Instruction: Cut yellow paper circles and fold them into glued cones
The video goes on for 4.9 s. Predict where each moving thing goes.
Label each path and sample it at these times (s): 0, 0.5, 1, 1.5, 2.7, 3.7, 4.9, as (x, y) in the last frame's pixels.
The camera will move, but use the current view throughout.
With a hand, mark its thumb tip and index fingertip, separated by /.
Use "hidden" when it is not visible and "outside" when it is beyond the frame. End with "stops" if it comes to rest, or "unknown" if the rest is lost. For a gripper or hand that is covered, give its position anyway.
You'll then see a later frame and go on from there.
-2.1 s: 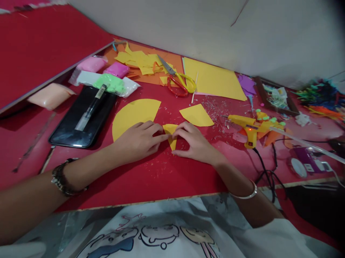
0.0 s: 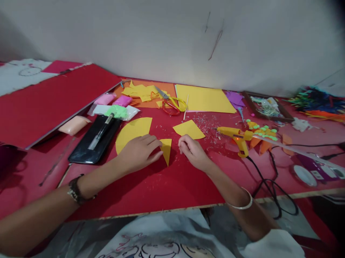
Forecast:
small folded yellow paper wedge: (167, 150) (171, 146) (171, 142) (176, 144) (157, 63) (168, 88) (171, 102)
scissors with red and yellow handles: (169, 101) (169, 101) (169, 101) (167, 99) (204, 123) (194, 131) (193, 132)
left hand: (161, 151)/(159, 147) (171, 152)/(171, 136) (167, 146)/(167, 137) (170, 148)/(168, 144) (161, 88)/(152, 99) (166, 100)/(158, 111) (169, 106)/(160, 118)
right hand: (181, 143)/(180, 147) (178, 146)/(180, 153) (177, 109)/(174, 112) (169, 103)/(172, 101) (189, 144)/(194, 128) (189, 147)/(194, 140) (189, 150)/(191, 142)

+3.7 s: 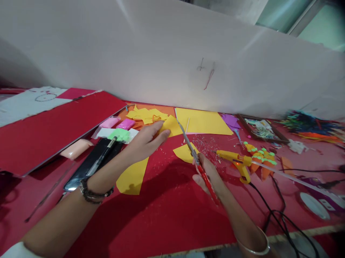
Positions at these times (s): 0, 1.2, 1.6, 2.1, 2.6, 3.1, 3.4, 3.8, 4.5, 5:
small folded yellow paper wedge: (171, 127) (174, 137) (174, 138) (172, 138) (165, 144) (154, 129) (162, 157) (163, 168) (166, 170) (169, 172)
scissors with red and yellow handles: (195, 157) (193, 158) (193, 159) (194, 160) (189, 164) (189, 161) (211, 151) (209, 153) (206, 153) (206, 151)
yellow paper offcut: hidden hidden hidden hidden hidden hidden (195, 165) (195, 165) (195, 164) (179, 131)
left hand: (169, 130)/(161, 140) (171, 136)/(162, 146) (172, 138)/(162, 146) (176, 147)/(173, 136) (176, 140)/(173, 144) (160, 120)/(161, 128) (168, 153)/(163, 157) (175, 153)/(175, 155) (194, 166)/(193, 166) (179, 128)/(174, 132)
right hand: (191, 175)/(195, 166) (190, 178)/(192, 168) (191, 175)/(196, 173) (191, 175)/(196, 173) (185, 180)/(195, 175) (186, 176)/(199, 173) (205, 160)/(209, 166) (205, 159)/(207, 166) (200, 163)/(207, 166) (201, 162)/(204, 165)

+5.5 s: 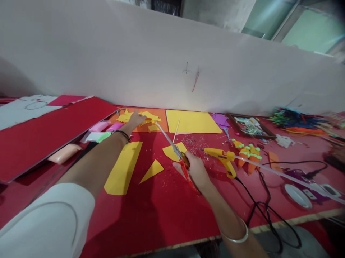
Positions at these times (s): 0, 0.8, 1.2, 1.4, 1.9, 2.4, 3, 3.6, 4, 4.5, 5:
small folded yellow paper wedge: (154, 171) (152, 176) (101, 166) (98, 173) (103, 170) (96, 175) (104, 180) (104, 184) stops
yellow paper quarter circle: (173, 152) (173, 152) (173, 152) (173, 152) (173, 152) (173, 152) (176, 153) (183, 145) (173, 167) (169, 199) (174, 202)
scissors with red and yellow handles: (180, 156) (176, 155) (171, 154) (167, 151) (156, 154) stops
right hand: (176, 164)/(186, 165) (179, 161)/(186, 161) (178, 162)/(184, 160) (170, 159)/(179, 158) (128, 186)/(132, 162) (138, 169)/(135, 159) (175, 148)/(174, 144) (187, 138)/(185, 131) (185, 165)/(186, 154) (175, 218)/(171, 218) (190, 218)/(186, 216)

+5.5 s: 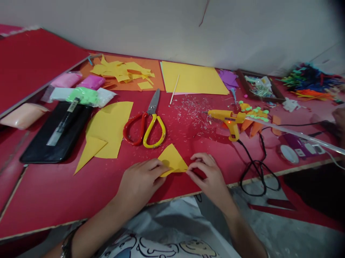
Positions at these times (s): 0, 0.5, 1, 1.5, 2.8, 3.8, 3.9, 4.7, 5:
left hand: (162, 173)/(169, 169) (164, 173)/(169, 170) (165, 168)/(158, 171) (165, 168)/(156, 172) (153, 168)/(155, 157) (161, 171)/(151, 179) (161, 171)/(151, 178) (156, 170)/(151, 176) (154, 171)/(156, 165)
right hand: (189, 170)/(189, 171) (192, 172)/(189, 169) (187, 169)/(188, 172) (188, 169)/(189, 170) (182, 167)/(185, 172) (190, 171)/(189, 173) stops

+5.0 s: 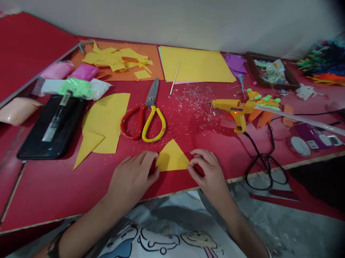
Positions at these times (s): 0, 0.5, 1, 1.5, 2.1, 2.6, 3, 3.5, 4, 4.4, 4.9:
yellow paper quarter circle: (172, 157) (173, 155) (172, 158) (171, 154) (169, 171) (167, 162) (166, 158) (168, 157) stops
left hand: (154, 166)/(156, 160) (156, 174)/(179, 170) (130, 179)/(158, 173) (158, 175)/(164, 167) (152, 167)/(160, 166) (158, 177)/(156, 167) (156, 169)/(151, 171) (152, 166)/(144, 171) (147, 164)/(163, 160) (150, 167)/(163, 159) (149, 166)/(162, 159)
right hand: (191, 165)/(191, 169) (191, 165)/(191, 169) (203, 166)/(199, 164) (186, 164)/(181, 159) (184, 168)/(174, 169) (173, 173)/(168, 169) (168, 164)/(172, 166) (169, 159)/(176, 162) (169, 158)/(177, 160) (160, 166)/(177, 152) (191, 156)/(198, 149)

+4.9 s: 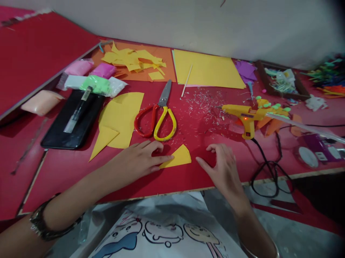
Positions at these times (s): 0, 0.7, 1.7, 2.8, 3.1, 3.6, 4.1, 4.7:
yellow paper quarter circle: (180, 157) (178, 159) (191, 145) (193, 141) stops
yellow hot glue gun: (245, 115) (245, 115) (245, 115) (246, 115) (273, 107) (228, 140) (223, 142) (223, 143)
left hand: (159, 164)/(172, 157) (160, 159)/(174, 149) (170, 126)/(173, 116) (186, 157)/(196, 145) (185, 155)/(195, 141) stops
right hand: (199, 157)/(206, 151) (181, 163)/(182, 154) (202, 149)/(196, 147) (243, 128)/(249, 122) (260, 125)/(262, 122) (223, 152)/(236, 141) (228, 151)/(234, 146) (230, 152)/(234, 147)

